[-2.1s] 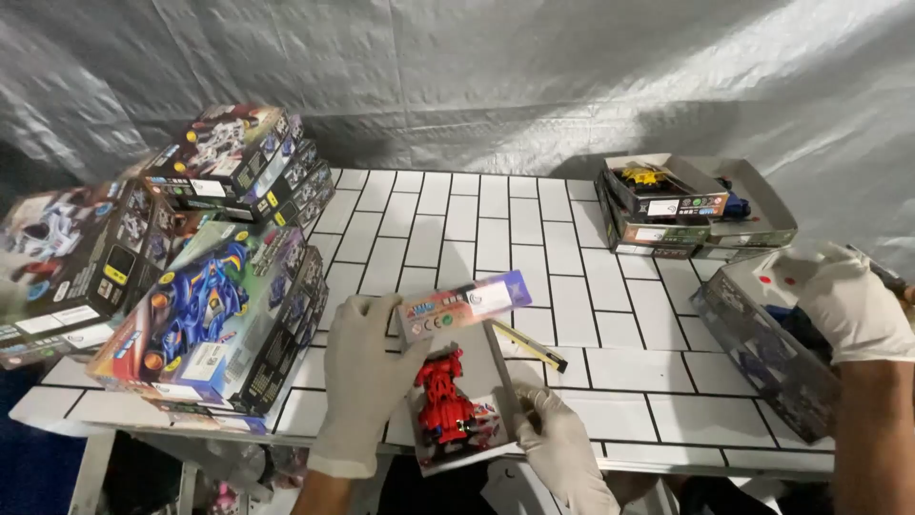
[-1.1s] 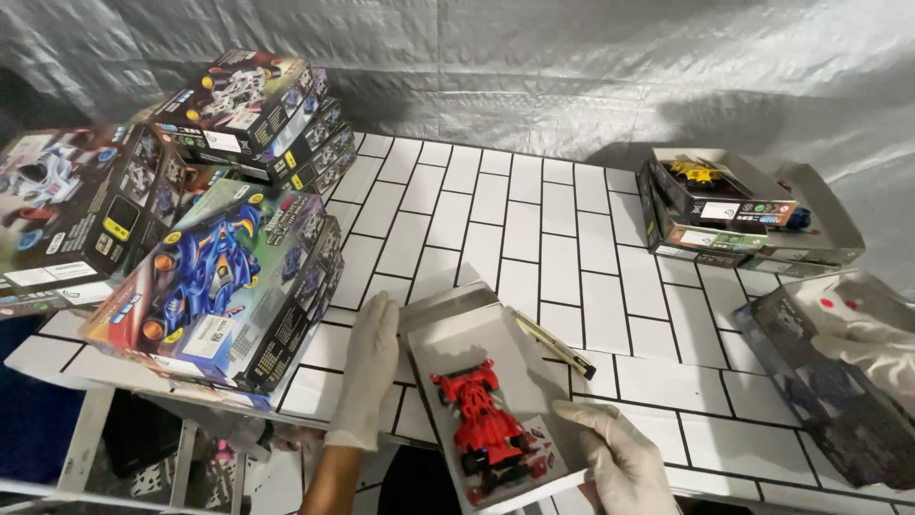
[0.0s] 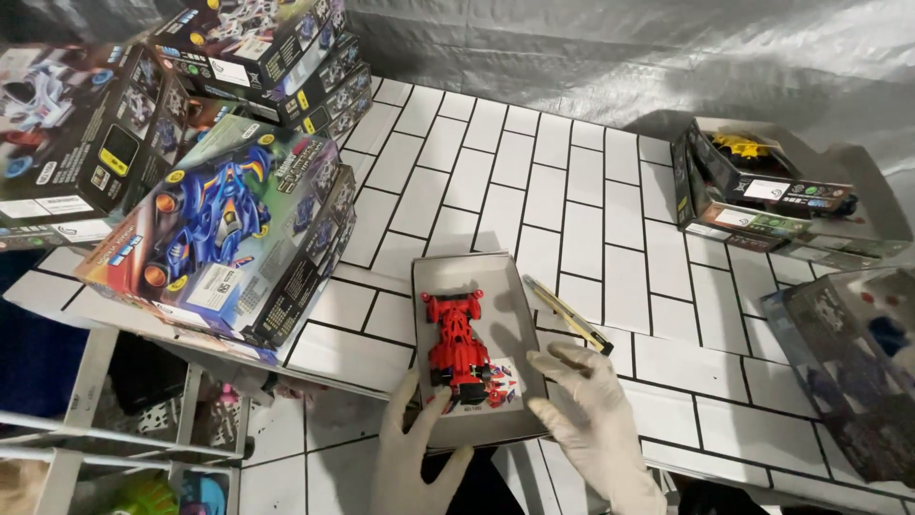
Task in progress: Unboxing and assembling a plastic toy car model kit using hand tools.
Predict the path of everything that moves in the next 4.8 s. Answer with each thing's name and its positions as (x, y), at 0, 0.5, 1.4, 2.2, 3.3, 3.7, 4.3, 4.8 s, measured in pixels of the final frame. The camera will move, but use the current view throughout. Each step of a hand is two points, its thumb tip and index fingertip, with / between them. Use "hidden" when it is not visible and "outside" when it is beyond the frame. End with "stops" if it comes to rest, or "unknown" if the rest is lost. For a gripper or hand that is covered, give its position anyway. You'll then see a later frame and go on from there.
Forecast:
red toy car body shell: (457, 343) (465, 321) (441, 299) (428, 314) (470, 355) (470, 369) (474, 372) (500, 368)
black toy car chassis: (463, 372) (469, 344) (440, 308) (423, 322) (457, 355) (461, 363) (465, 365) (495, 355)
left hand: (464, 447)/(453, 389) (412, 435)/(403, 389) (456, 326)/(444, 297) (454, 333)/(418, 291) (474, 387)/(465, 337) (475, 400)/(464, 347) (475, 403)/(465, 355) (499, 404)/(483, 347)
right hand: (530, 408)/(531, 358) (488, 340)/(475, 317) (499, 339)/(509, 338) (503, 373)/(506, 363) (523, 323)/(524, 339) (504, 331)/(507, 330) (520, 329)/(515, 319) (541, 353)/(525, 352)

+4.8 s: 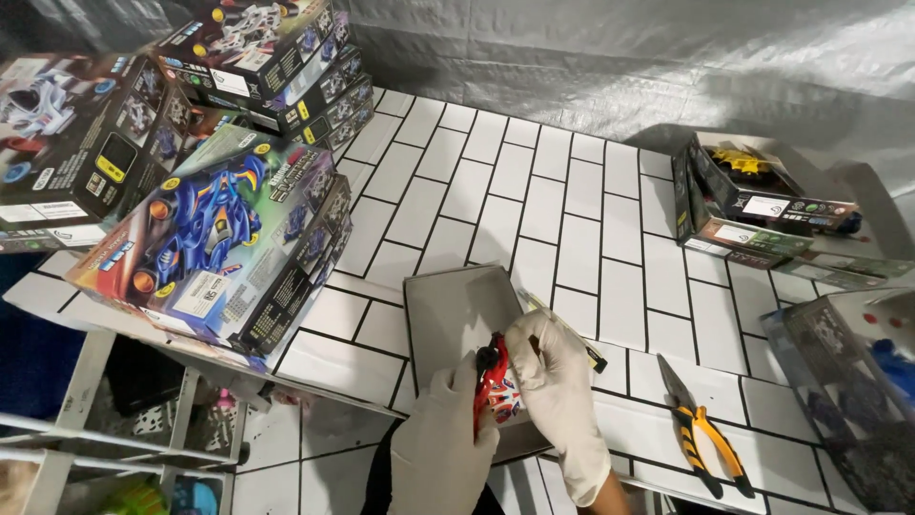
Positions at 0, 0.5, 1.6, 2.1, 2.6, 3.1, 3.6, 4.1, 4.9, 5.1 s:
red toy car body shell: (490, 379) (502, 373) (417, 349) (413, 347) (427, 353) (421, 350) (450, 371) (462, 372) (475, 369) (477, 366)
black toy car chassis: (486, 366) (493, 358) (413, 357) (412, 355) (421, 358) (419, 357) (445, 367) (459, 361) (472, 360) (473, 356)
small black toy wheel: (535, 343) (553, 340) hidden hidden hidden hidden hidden hidden hidden hidden
left hand: (488, 416)/(473, 357) (483, 410)/(469, 376) (428, 366)/(405, 345) (435, 367)/(395, 333) (453, 376)/(424, 354) (443, 372)/(410, 341) (414, 377)/(398, 327) (432, 386)/(430, 338) (444, 383)/(451, 363) (448, 385)/(451, 372)
right hand: (530, 365)/(514, 364) (524, 336)/(518, 327) (465, 408)/(472, 394) (496, 396)/(504, 398) (482, 383)/(477, 379) (505, 386)/(507, 371) (460, 416)/(464, 353) (469, 410)/(483, 374) (468, 416)/(488, 348) (462, 407)/(497, 355)

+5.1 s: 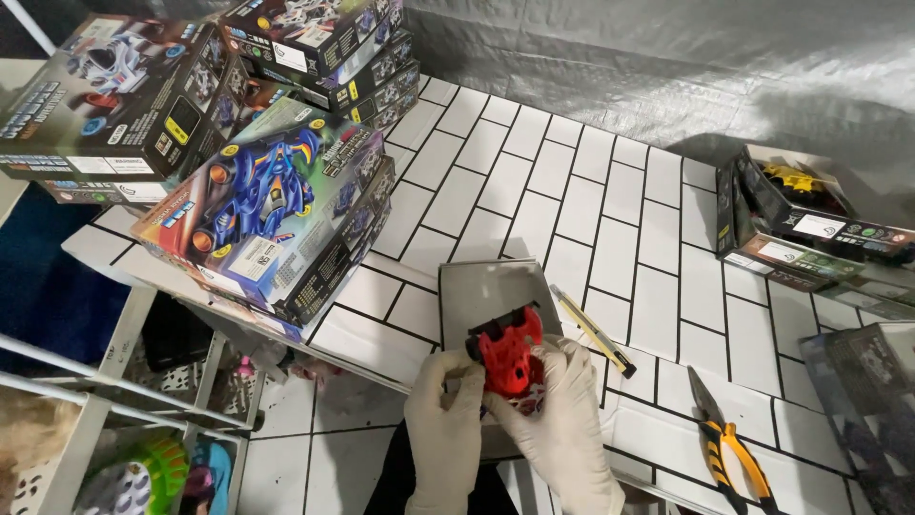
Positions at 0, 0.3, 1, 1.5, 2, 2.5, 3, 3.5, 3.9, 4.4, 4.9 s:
red toy car body shell: (510, 358) (509, 362) (495, 370) (517, 370) (504, 385) (514, 381) (525, 377) stops
black toy car chassis: (503, 348) (506, 350) (499, 329) (458, 341) (479, 343) (486, 346) (468, 343) (471, 358) (468, 356) (477, 359) (511, 366)
small wheel on metal axle: hidden hidden hidden hidden hidden hidden hidden (519, 389) (539, 388) (559, 410) (585, 375)
left hand: (477, 373)/(480, 362) (474, 369)/(476, 359) (470, 357)/(487, 325) (447, 359)/(450, 341) (458, 376)/(465, 337) (462, 377)/(465, 358) (453, 373)/(454, 354) (493, 400)/(495, 381) (487, 393)/(490, 370) (488, 396)/(494, 383) (514, 391)/(489, 388)
right hand: (487, 397)/(527, 349) (497, 398)/(518, 366) (508, 385)/(506, 354) (537, 393)/(539, 363) (511, 367)/(507, 341) (488, 370)/(482, 350) (514, 388)/(513, 357) (517, 394)/(514, 381) (553, 359)/(545, 377) (515, 418)/(515, 399) (551, 372)/(562, 363)

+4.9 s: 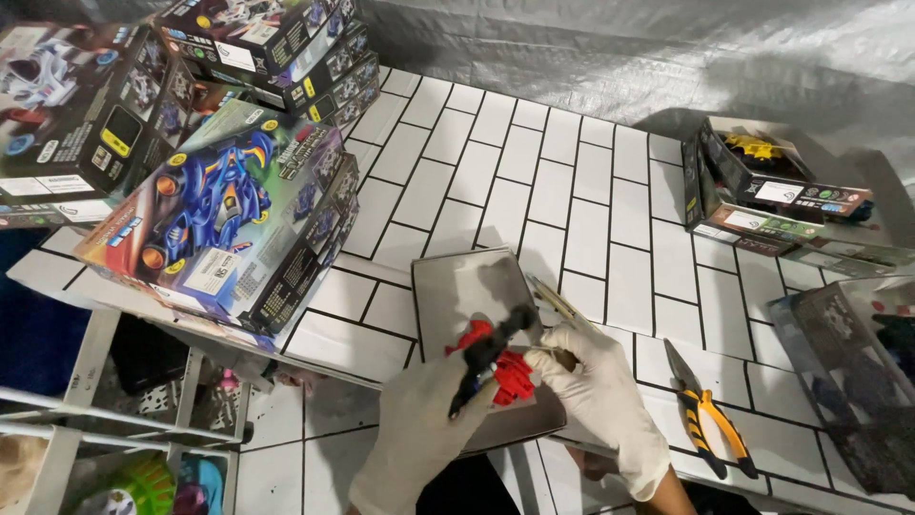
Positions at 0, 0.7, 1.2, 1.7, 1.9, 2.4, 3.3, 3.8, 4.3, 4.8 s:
black toy car chassis: (488, 356) (483, 321) (473, 316) stops
small wheel on metal axle: (562, 358) (581, 356) (546, 371) (493, 388) (499, 388) (514, 396) hidden hidden hidden hidden
left hand: (491, 381)/(467, 380) (482, 327)/(455, 298) (489, 389)/(493, 360) (482, 398)/(479, 343) (481, 403)/(485, 401) (508, 408)/(504, 408) (445, 402)/(449, 406) (496, 386)/(491, 359) (527, 377)/(524, 378) (514, 406)/(508, 408)
right hand: (529, 358)/(539, 348) (557, 351)/(553, 355) (511, 369)/(540, 387) (487, 396)/(490, 378) (502, 394)/(507, 381) (517, 402)/(523, 392) (517, 323)/(527, 283) (491, 386)/(483, 366) (526, 380)/(529, 373) (520, 406)/(527, 401)

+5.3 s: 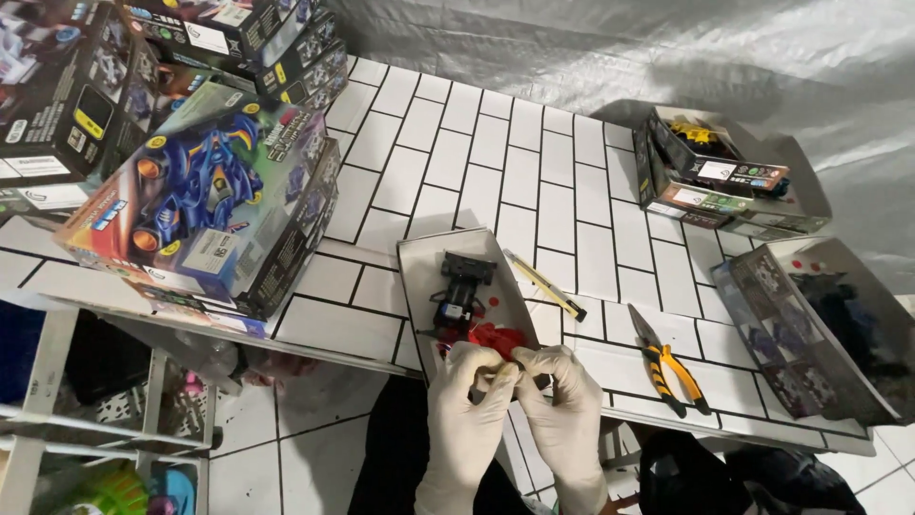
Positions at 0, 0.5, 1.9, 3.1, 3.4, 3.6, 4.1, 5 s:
black toy car chassis: (460, 292) (460, 292) (423, 329) (473, 285) (462, 264) (461, 272) (488, 300) (476, 306)
small silver motor: hidden hidden (460, 352) (551, 360) (553, 361) (553, 359) (538, 351) (481, 371)
left hand: (515, 366)/(505, 372) (444, 355)/(453, 350) (434, 349)/(440, 351) (461, 304)/(459, 281) (463, 283)/(441, 301) (462, 288)/(456, 279) (511, 336)/(503, 313) (518, 372)/(505, 345)
right hand: (511, 370)/(519, 366) (526, 368)/(491, 348) (456, 387)/(479, 324) (535, 364)/(545, 353) (540, 370)/(546, 349) (540, 371)/(550, 352) (527, 365)/(546, 328) (660, 379)/(666, 368)

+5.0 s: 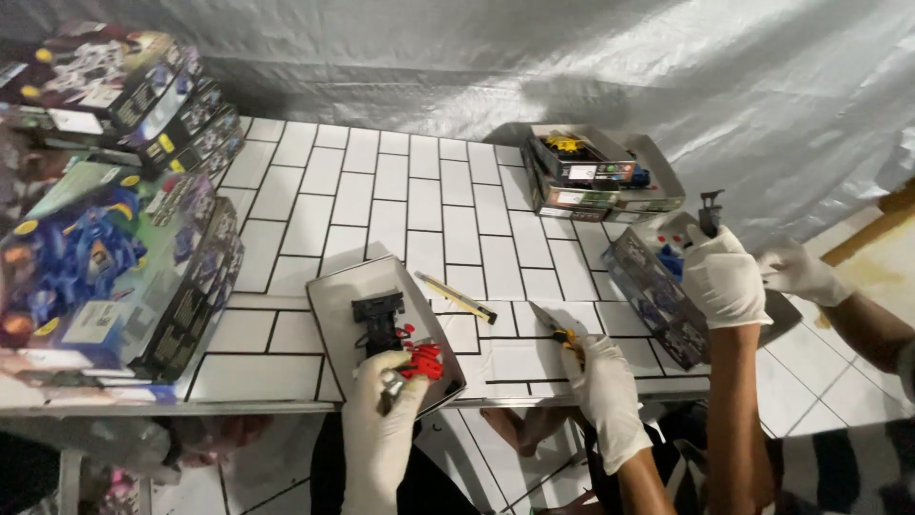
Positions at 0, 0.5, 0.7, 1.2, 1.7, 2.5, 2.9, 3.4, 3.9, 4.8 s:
black toy car chassis: (380, 323) (380, 323) (380, 323) (380, 323) (380, 323) (386, 330) (389, 329) (385, 335) (374, 310) (358, 323)
yellow and black needle-nose pliers: (566, 338) (477, 390) (477, 394) (471, 407) (436, 445) (529, 349) (531, 331) stops
left hand: (424, 380)/(410, 358) (407, 396)/(411, 375) (411, 396)/(410, 369) (411, 403)/(418, 402) (389, 387)/(407, 377) (392, 333)/(354, 346) (407, 349)/(364, 356) (396, 351)/(365, 351) (354, 286)/(355, 275) (332, 305)/(339, 312)
right hand: (570, 362)/(575, 351) (480, 412)/(488, 407) (475, 418)/(485, 413) (476, 431)/(486, 417) (432, 476)/(443, 464) (521, 381)/(530, 357) (531, 352)/(533, 331) (437, 298)/(415, 303) (391, 292)/(372, 271) (417, 267)/(414, 268)

